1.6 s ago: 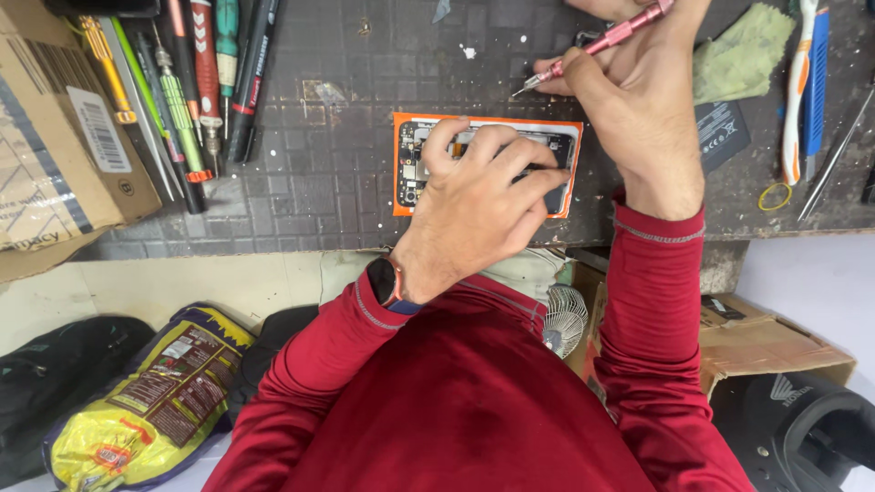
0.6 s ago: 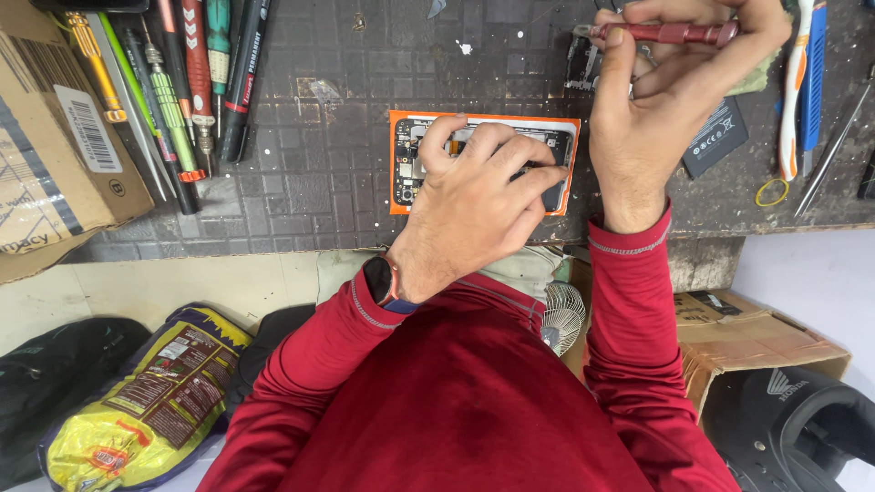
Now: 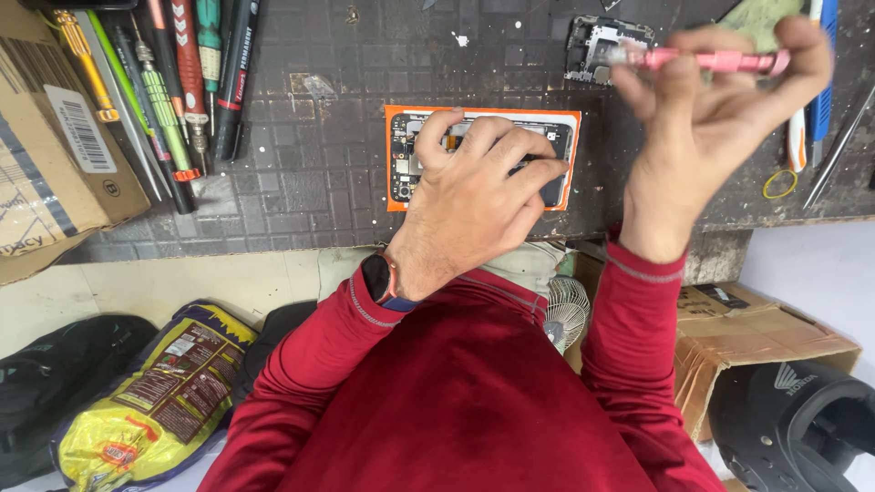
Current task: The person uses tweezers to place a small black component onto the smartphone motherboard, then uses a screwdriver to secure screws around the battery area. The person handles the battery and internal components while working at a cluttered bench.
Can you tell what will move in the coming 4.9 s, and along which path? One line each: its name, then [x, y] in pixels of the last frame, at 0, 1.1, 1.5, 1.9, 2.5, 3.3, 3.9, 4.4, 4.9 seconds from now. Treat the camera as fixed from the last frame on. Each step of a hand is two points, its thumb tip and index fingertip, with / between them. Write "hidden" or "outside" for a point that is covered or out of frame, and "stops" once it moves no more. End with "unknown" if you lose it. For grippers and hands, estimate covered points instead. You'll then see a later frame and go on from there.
pink precision screwdriver: [700, 60] [632, 185] [636, 196] [602, 238] [599, 239] [606, 228] [605, 226] [609, 225] [611, 231]
left hand: [536, 184]/[557, 167] [531, 192]/[548, 176] [542, 208]/[549, 177] [540, 206]/[550, 176] [529, 200]/[554, 172] stops
right hand: [669, 53]/[781, 35] [597, 187]/[682, 162] [597, 192]/[689, 179] [568, 217]/[639, 241] [595, 252]/[630, 250] [601, 249]/[659, 256] [607, 248]/[650, 239] [608, 245]/[666, 244] [603, 254]/[647, 237]

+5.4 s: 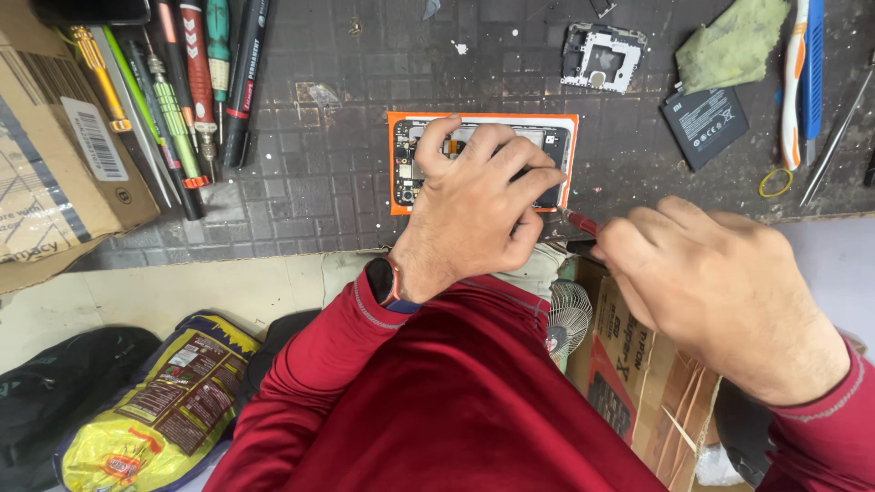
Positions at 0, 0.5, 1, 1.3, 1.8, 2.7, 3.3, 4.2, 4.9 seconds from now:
pink precision screwdriver: [588, 225] [597, 216] [679, 57] [621, 15] [622, 10] [613, 194] [607, 195] [596, 235] [560, 221]
left hand: [530, 206]/[555, 179] [526, 201]/[551, 178] [525, 201]/[546, 182] [528, 202]/[549, 182] [525, 200]/[549, 180] [514, 204]/[549, 143] [511, 203]/[545, 145] [517, 201]/[549, 147] [518, 201]/[553, 148]
right hand: [599, 254]/[634, 244] [590, 221]/[627, 206] [629, 44]/[735, 28] [583, 15]/outside [585, 10]/outside [577, 195]/[660, 161] [572, 197]/[651, 164] [556, 218]/[635, 226] [558, 241]/[561, 228]

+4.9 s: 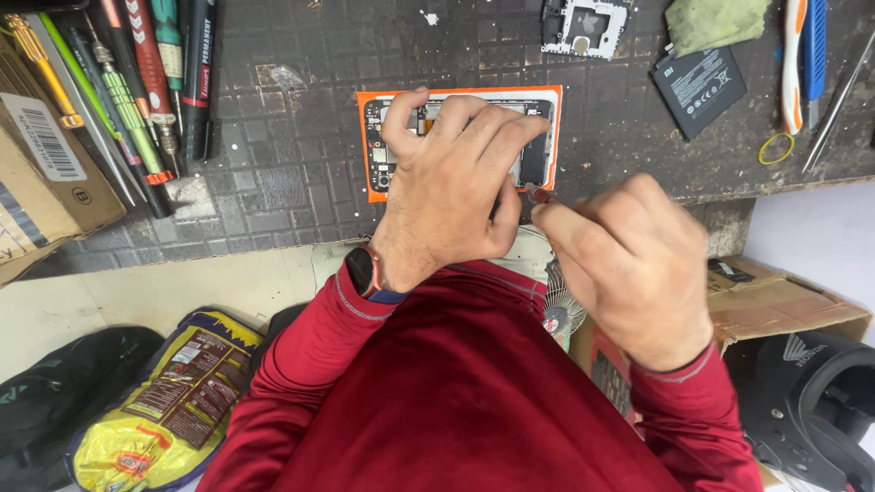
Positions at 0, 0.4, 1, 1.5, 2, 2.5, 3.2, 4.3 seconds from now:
pink precision screwdriver: [545, 200] [570, 204] [573, 202] [576, 202] [566, 209] [566, 203] [577, 199] outside
right hand: [546, 221]/[547, 206] [562, 221]/[615, 219] [574, 213]/[621, 209] [571, 222]/[628, 212] [575, 228]/[608, 212] [567, 227]/[613, 217] [560, 198]/[595, 182] [631, 2]/outside

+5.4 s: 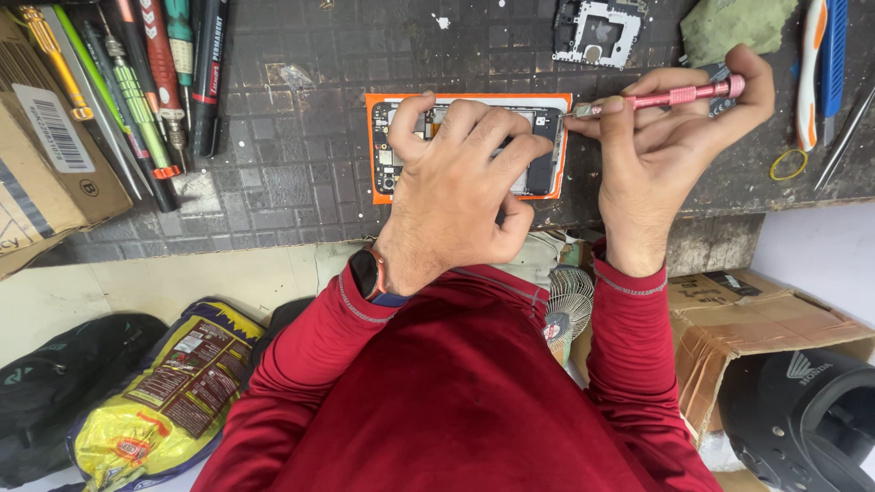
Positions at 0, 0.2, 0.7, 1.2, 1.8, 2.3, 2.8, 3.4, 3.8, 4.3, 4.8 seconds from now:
pink precision screwdriver: [658, 98] [660, 105] [625, 136] [620, 120] [612, 119] [626, 111] [606, 98] [591, 100] [602, 97] [610, 102] [599, 103]
right hand: [615, 104]/[724, 66] [615, 111]/[731, 80] [591, 120]/[662, 118] [611, 134]/[650, 123] [614, 126]/[685, 119] [615, 122]/[667, 91] [609, 109]/[670, 103] [592, 119]/[658, 108] [606, 113]/[654, 80] [602, 116]/[663, 91] [606, 119]/[675, 95]

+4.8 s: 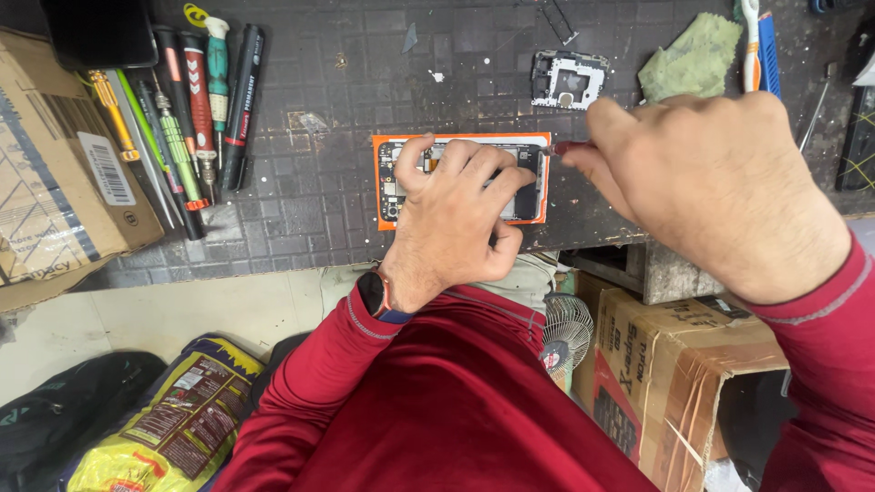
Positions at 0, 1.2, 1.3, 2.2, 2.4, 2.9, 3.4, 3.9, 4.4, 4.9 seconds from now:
pink precision screwdriver: [574, 146] [583, 129] [581, 126] [592, 41] [614, 27] [620, 19] [665, 59] [624, 181] [615, 173] [619, 174]
left hand: [502, 222]/[524, 175] [504, 219]/[526, 172] [505, 219]/[526, 173] [511, 213]/[530, 175] [511, 215]/[531, 176] [510, 216]/[529, 176] [512, 213]/[531, 166] [507, 214]/[524, 156] [500, 214]/[520, 153] [492, 222]/[517, 146]
right hand: [581, 160]/[638, 139] [593, 138]/[607, 111] [571, 133]/[588, 104] [565, 56]/outside [583, 35]/outside [578, 16]/outside [607, 56]/[731, 24] [591, 179]/[679, 148] [582, 172]/[665, 141] [591, 171]/[670, 142]

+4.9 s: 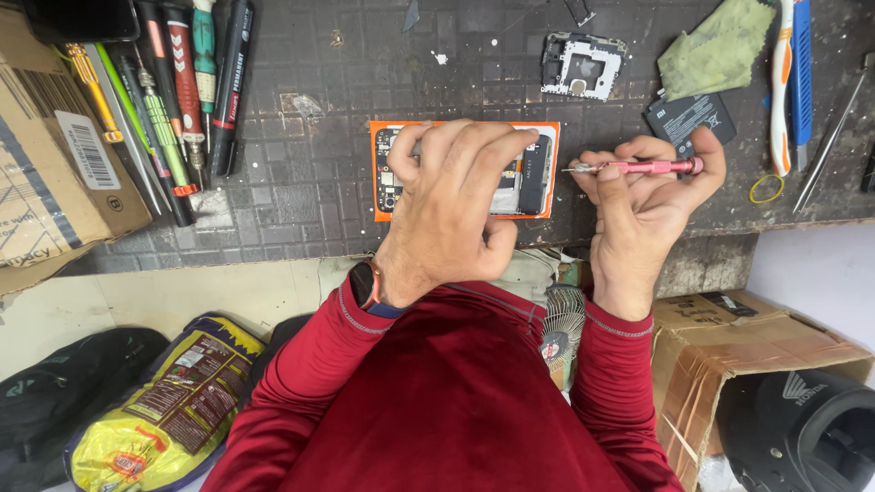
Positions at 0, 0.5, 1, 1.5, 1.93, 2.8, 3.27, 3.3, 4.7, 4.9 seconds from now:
pink precision screwdriver: [636, 167] [635, 173] [618, 183] [638, 173] [637, 154] [632, 139] [647, 150] [679, 155] [689, 80] outside
left hand: [498, 215]/[527, 134] [538, 215]/[533, 149] [541, 220]/[535, 204] [525, 201]/[519, 199] [481, 171]/[474, 173] outside [644, 180]/[640, 165] [683, 263]/[677, 239] [457, 284]/[441, 219] [407, 197]/[349, 65]
right hand: [606, 163]/[693, 134] [605, 173]/[690, 139] [580, 193]/[666, 148] [609, 172]/[692, 144] [612, 151]/[702, 118] [608, 133]/[700, 110] [601, 149]/[712, 119] [604, 148]/[716, 121] [670, 83]/[722, 33] outside

